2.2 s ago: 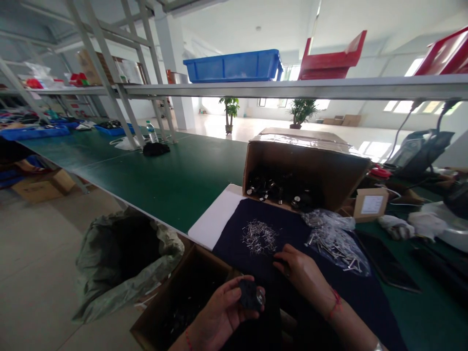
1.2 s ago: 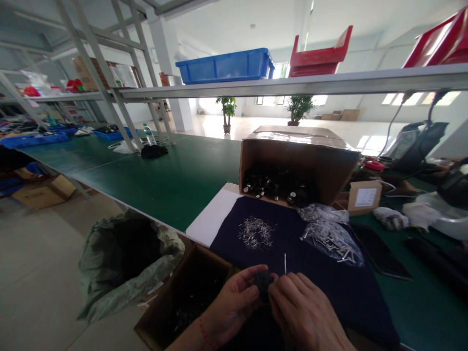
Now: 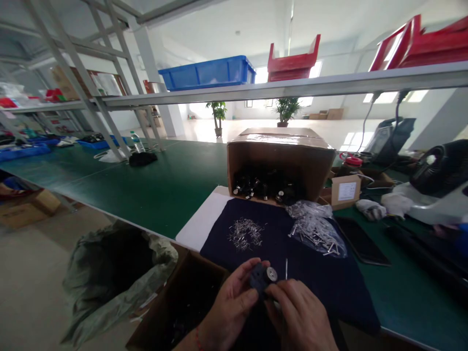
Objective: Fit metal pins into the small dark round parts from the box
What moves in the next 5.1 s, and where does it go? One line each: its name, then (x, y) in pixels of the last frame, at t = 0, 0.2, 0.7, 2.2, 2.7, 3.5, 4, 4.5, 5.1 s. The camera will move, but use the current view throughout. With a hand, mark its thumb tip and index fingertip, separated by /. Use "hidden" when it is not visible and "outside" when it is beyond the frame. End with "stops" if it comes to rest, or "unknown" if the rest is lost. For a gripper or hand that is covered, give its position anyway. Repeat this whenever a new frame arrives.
dark round part with metal wheel: (262, 277) (268, 279) (268, 275) (263, 249) (265, 252) (273, 254) (275, 254) (277, 255) (279, 260)
small screwdriver: (287, 277) (294, 285) (314, 236) (304, 249) (293, 274) (306, 258) (300, 254) (297, 256) (306, 265)
long metal pin: hidden hidden hidden (289, 245) (276, 258) (277, 269) hidden hidden hidden
left hand: (256, 290)/(258, 262) (272, 292)/(274, 277) (282, 292)/(274, 283) (272, 257)/(268, 252) (273, 262)/(272, 255) (278, 270)/(279, 264) (278, 270)/(280, 265) (279, 271)/(280, 268) (277, 272)/(273, 259)
right hand: (273, 296)/(265, 295) (289, 311)/(272, 301) (310, 241)/(304, 243) (290, 244)/(286, 245) (283, 261)/(278, 263) (300, 236)/(305, 262) (296, 226)/(303, 252) (288, 230)/(301, 257) (312, 241)/(314, 267)

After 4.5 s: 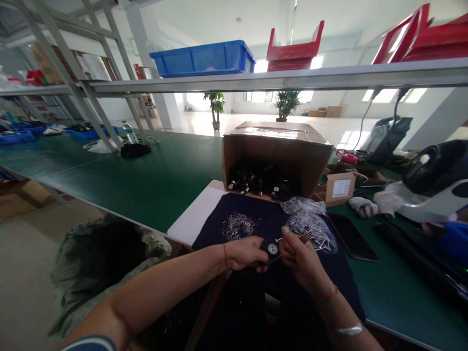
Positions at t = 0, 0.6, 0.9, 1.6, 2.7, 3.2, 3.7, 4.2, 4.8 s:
dark round part with metal wheel: (269, 251) (271, 255) (251, 283) hidden hidden hidden hidden hidden hidden
dark round part with metal wheel: hidden hidden hidden hidden (256, 215) (227, 298) (216, 275) (218, 273) (237, 279)
small screwdriver: (288, 252) (297, 260) (303, 263) (300, 259) (298, 259) (253, 302) (256, 239) (256, 246) (255, 256)
left hand: (270, 266)/(272, 263) (268, 267)/(264, 254) (250, 294)/(251, 284) (162, 244)/(161, 241) (255, 211)/(256, 208) (215, 308)/(234, 274) (202, 272)/(222, 261) (206, 269)/(224, 262) (232, 279)/(246, 268)
right hand: (281, 225)/(292, 252) (304, 237)/(305, 262) (313, 239)/(314, 264) (312, 238)/(312, 262) (281, 252)/(279, 243) (238, 305)/(232, 290) (249, 242)/(244, 245) (249, 245)/(245, 249) (245, 283)/(246, 296)

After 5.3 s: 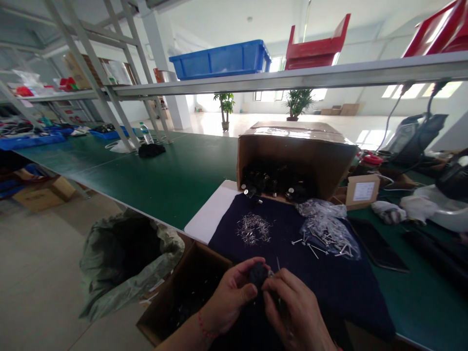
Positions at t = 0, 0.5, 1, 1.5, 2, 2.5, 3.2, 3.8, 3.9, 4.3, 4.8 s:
dark round part with metal wheel: (259, 276) (286, 277) (279, 270) (272, 259) (273, 257) (276, 257) (285, 256) (290, 257) (290, 257) (292, 261) (293, 262)
small screwdriver: (279, 273) (311, 289) (303, 232) (320, 274) (326, 269) (318, 272) (317, 263) (317, 259) (316, 260) (319, 260) (320, 267)
long metal pin: (297, 242) (297, 242) (292, 250) (287, 261) (287, 265) (287, 266) (291, 268) hidden hidden hidden hidden
left hand: (257, 289)/(262, 260) (290, 296)/(289, 271) (294, 287)/(285, 273) (280, 269)/(277, 261) (282, 268)/(279, 259) (283, 268)/(282, 260) (288, 271)/(289, 260) (289, 272)/(292, 261) (290, 272)/(292, 261) (290, 273)/(293, 263) (293, 276)/(300, 272)
right hand: (268, 291)/(262, 295) (310, 318)/(285, 298) (298, 243)/(291, 244) (297, 259)/(294, 262) (298, 265)/(295, 273) (297, 264)/(295, 274) (298, 265)/(295, 275) (313, 235)/(314, 263) (313, 235)/(312, 262) (317, 236)/(311, 263) (317, 242)/(313, 268)

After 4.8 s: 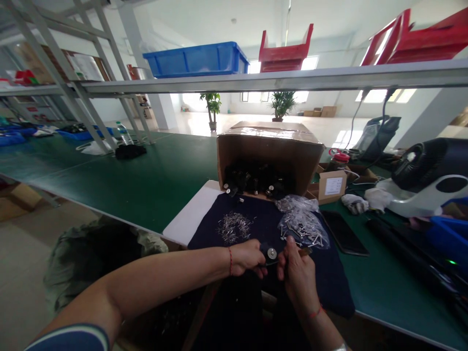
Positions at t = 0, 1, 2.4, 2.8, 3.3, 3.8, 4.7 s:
dark round part with metal wheel: hidden hidden hidden (211, 272) (221, 266) (235, 269) (247, 266)
small screwdriver: (290, 256) (288, 260) (259, 262) (249, 224) (243, 244) (251, 249) (273, 268)
left hand: (268, 268)/(274, 264) (176, 269)/(172, 272) unknown
right hand: (287, 234)/(284, 258) (290, 239)/(291, 261) (241, 258)/(234, 255) (245, 239)/(246, 245) (237, 258)/(232, 265) (241, 274)/(241, 285) (256, 285)/(249, 282)

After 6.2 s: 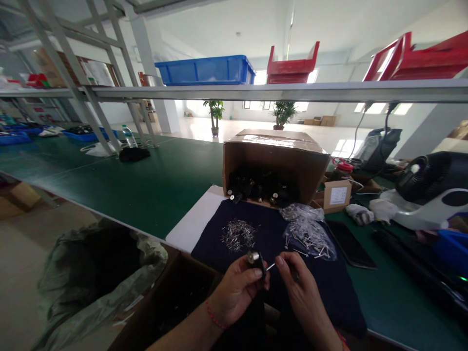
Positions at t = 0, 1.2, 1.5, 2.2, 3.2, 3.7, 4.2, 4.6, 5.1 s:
dark round part with metal wheel: (256, 264) (262, 258) (267, 260) (270, 259) (269, 266) hidden hidden hidden hidden
dark round part with metal wheel: (234, 197) (234, 197) (234, 197) (234, 197) (234, 197) (234, 197) (234, 197) (233, 200) (231, 211)
small screwdriver: (293, 271) (283, 272) (308, 272) (293, 258) (301, 274) (302, 271) (300, 269) (297, 262) (297, 262)
left hand: (265, 274)/(264, 265) (267, 270)/(268, 263) (268, 273)/(271, 265) (270, 274)/(274, 268) (266, 285)/(268, 274) unknown
right hand: (277, 258)/(275, 262) (272, 273)/(270, 277) (289, 255)/(291, 277) (288, 233)/(293, 258) (306, 250)/(311, 279) (309, 248)/(312, 272) (310, 248)/(310, 271) (311, 249)/(304, 267) (296, 254)/(289, 265)

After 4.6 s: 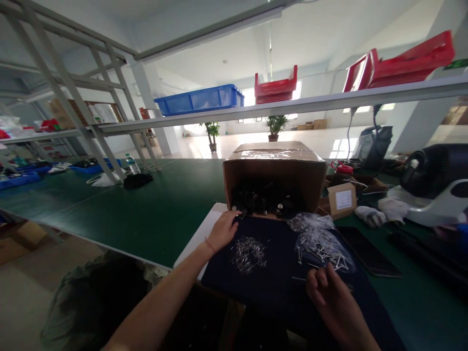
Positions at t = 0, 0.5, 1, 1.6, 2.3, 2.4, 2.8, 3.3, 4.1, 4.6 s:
dark round part with metal wheel: (238, 216) (238, 229) outside (239, 333) (244, 318) (248, 312) (260, 312) (263, 313) (262, 313) (273, 311)
small screwdriver: (314, 281) (314, 280) (272, 260) (275, 275) (279, 284) (276, 283) (286, 294) (285, 291) (283, 302) (302, 311)
left hand: (236, 224)/(242, 215) (237, 225)/(237, 223) (228, 328)/(249, 344) (224, 313)/(240, 316) (229, 317)/(242, 298) (235, 313)/(245, 293) (250, 317)/(257, 294) (257, 319)/(266, 294) (262, 332)/(266, 293) (266, 325)/(267, 289)
right hand: (326, 263)/(323, 286) (312, 272)/(307, 285) (274, 269)/(259, 262) (267, 278)/(261, 280) (264, 281)/(261, 284) (261, 299)/(258, 302) (271, 320)/(269, 333) (275, 320)/(275, 337) (274, 327)/(268, 342) (285, 339)/(279, 331)

